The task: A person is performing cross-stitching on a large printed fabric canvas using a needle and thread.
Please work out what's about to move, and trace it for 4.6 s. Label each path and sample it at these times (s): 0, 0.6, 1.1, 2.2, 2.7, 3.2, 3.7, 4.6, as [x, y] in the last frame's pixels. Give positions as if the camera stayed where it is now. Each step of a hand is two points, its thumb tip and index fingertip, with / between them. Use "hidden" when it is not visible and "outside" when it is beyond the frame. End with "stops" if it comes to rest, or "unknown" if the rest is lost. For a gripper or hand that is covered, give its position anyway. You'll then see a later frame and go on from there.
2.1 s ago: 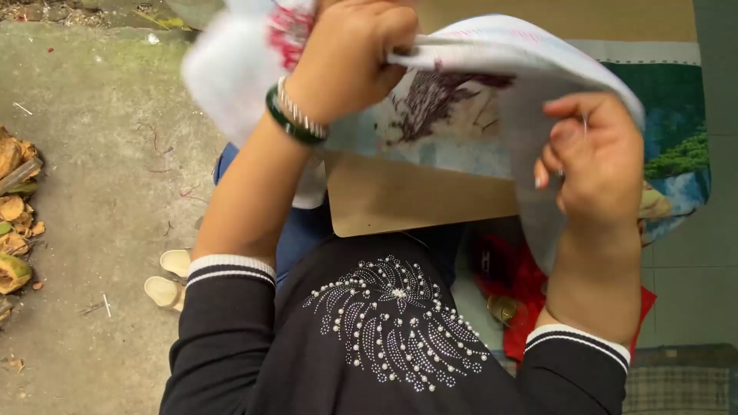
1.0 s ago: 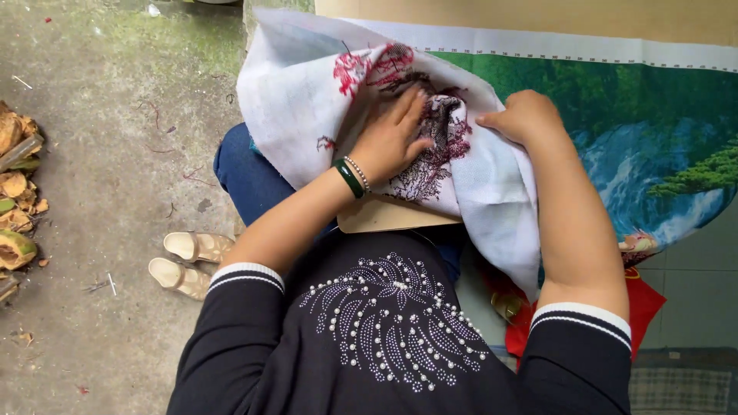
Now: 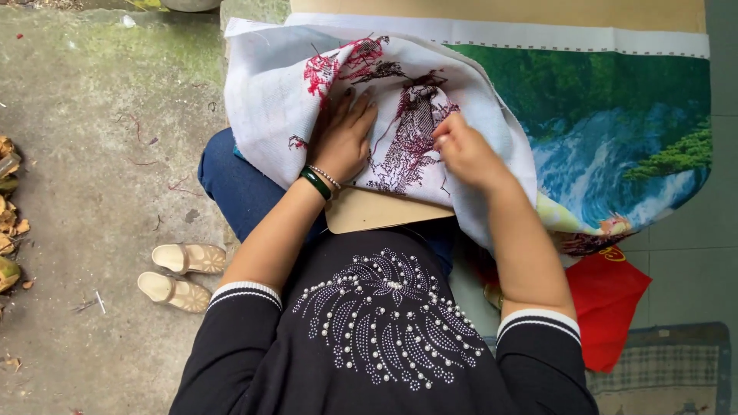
printed cross-stitch canvas: [473, 127] [464, 140] [454, 150] [461, 143] [471, 131] [475, 124] [469, 120] [469, 121]
purple thread snips: hidden hidden hidden hidden hidden hidden [381, 112] [552, 142]
left hand: [367, 136]/[378, 104] [378, 141]/[371, 114] [386, 118]/[384, 123] [383, 128]/[386, 125] [381, 122]/[383, 120] [382, 123]/[382, 120] [379, 121]/[382, 119] [242, 215]/[245, 208]
right hand: [445, 138]/[438, 134] [630, 269]/[642, 254] [575, 329]/[566, 320] [472, 257]/[484, 259] [503, 272]/[524, 276] [422, 150]/[435, 135] [408, 114]/[417, 108] [551, 134]/[567, 129]

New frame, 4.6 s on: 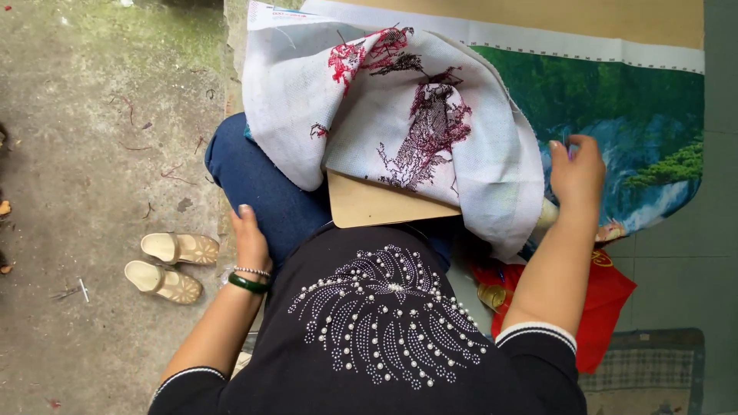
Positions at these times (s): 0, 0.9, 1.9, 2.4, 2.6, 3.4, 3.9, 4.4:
printed cross-stitch canvas: [479, 127] [479, 127] [530, 114] [473, 127] [467, 128] [469, 140] [476, 135] [471, 129]
purple thread snips: [570, 150] [580, 75] stops
left hand: [242, 207]/[243, 200] [295, 207]/[232, 192] outside/[302, 6] [283, 170]/[262, 168] [403, 159]/[403, 146] [397, 232]/[408, 205] [439, 175]/[431, 126] [401, 163]/[368, 95]
right hand: [557, 142]/[571, 138] [476, 134]/[483, 138] [559, 107]/[574, 107] [605, 103]/[602, 104] [575, 127]/[586, 129] [562, 101]/[585, 89] [587, 121]/[588, 108] [593, 113]/[593, 104]

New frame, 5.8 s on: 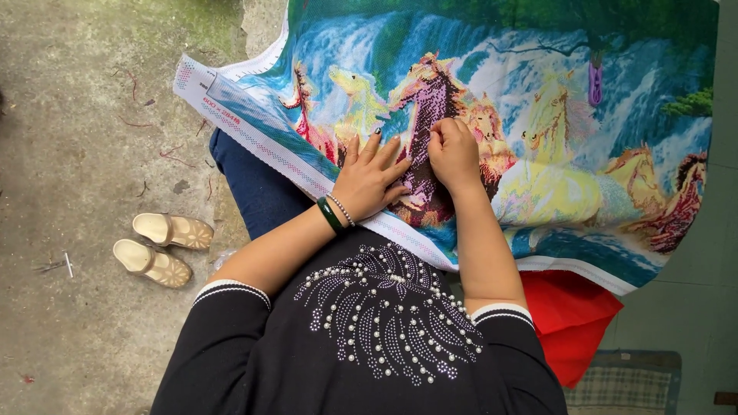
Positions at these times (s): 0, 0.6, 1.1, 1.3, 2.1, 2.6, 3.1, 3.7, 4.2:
sewing needle: [431, 130] hidden hidden hidden [446, 133] hidden hidden hidden [441, 101]
left hand: [408, 192]/[410, 161] [406, 185]/[407, 169] [405, 184]/[408, 168] [405, 185]/[408, 168] [404, 185]/[407, 169] [405, 185]/[407, 169] [420, 165]/[413, 132] [437, 161]/[428, 117] [434, 161]/[427, 117]
right hand: [434, 134]/[433, 130] [434, 140]/[428, 144] [430, 139]/[427, 140] [427, 144]/[428, 144] [428, 146]/[428, 145] [424, 148]/[425, 146] [459, 132]/[453, 131] [445, 108]/[446, 105] [444, 105]/[442, 102]

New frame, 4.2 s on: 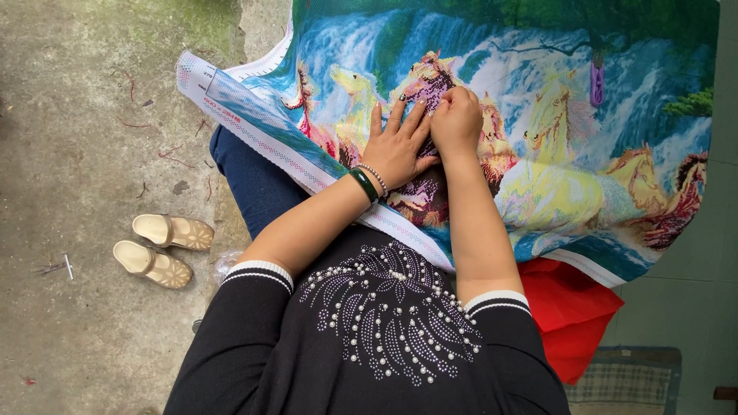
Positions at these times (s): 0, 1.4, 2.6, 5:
left hand: [436, 161]/[429, 116] [354, 203]/[360, 177] [364, 218]/[373, 194] [486, 248]/[506, 197]
right hand: [446, 104]/[444, 101] [605, 316]/[614, 322] [493, 266]/[505, 259] unknown

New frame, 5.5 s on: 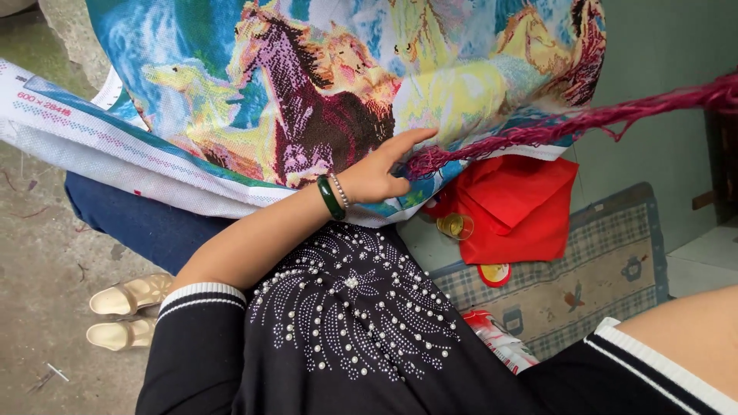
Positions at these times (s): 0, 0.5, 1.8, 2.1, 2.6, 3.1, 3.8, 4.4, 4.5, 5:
burgundy thread bundle: hidden [470, 70] [423, 80] [412, 78] [411, 81] [405, 81] [393, 79] [390, 77] [384, 75] [470, 106]
single burgundy thread strand: hidden hidden hidden hidden hidden [402, 184] [395, 224] hidden hidden hidden
left hand: [411, 183]/[435, 129] [425, 107]/[435, 121] [361, 101]/[370, 111] [348, 100]/[356, 103] [361, 104]/[368, 107] [352, 114]/[360, 118] [323, 78]/[329, 85] [338, 57]/[354, 45] [318, 72]/[340, 36] [297, 70]/[306, 43]

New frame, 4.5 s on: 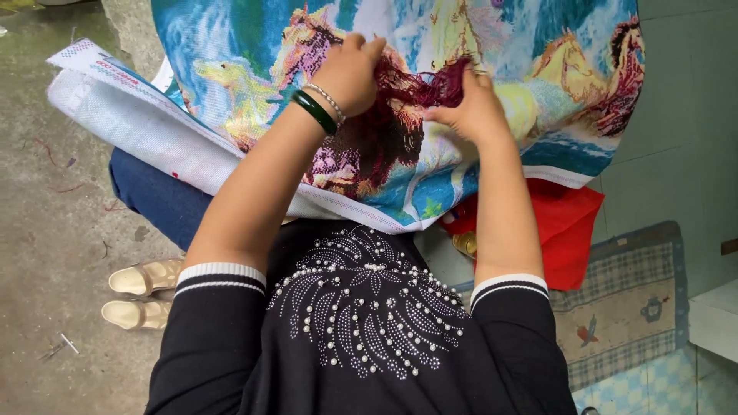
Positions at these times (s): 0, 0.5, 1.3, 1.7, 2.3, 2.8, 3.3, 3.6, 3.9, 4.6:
burgundy thread bundle: [424, 86] [505, 125] [502, 223] hidden hidden hidden hidden hidden hidden hidden
single burgundy thread strand: hidden hidden hidden hidden [362, 221] [236, 181] [207, 154] [157, 112] [230, 128] [240, 137]
left hand: [361, 78]/[386, 47] [346, 74]/[358, 49] [213, 151]/[207, 130] [299, 189]/[306, 157] [339, 219]/[344, 220] outside/[31, 168] outside [282, 153]/[289, 152] [341, 154]/[337, 130] [313, 152]/[329, 161]
right hand: [418, 113]/[468, 64] [498, 131]/[516, 112] [513, 220]/[504, 220] [546, 217]/[497, 200] [379, 220]/[364, 204] [433, 172]/[433, 176] [443, 81]/[431, 89] [403, 51]/[379, 64] [387, 69]/[367, 76] [385, 144]/[383, 138]

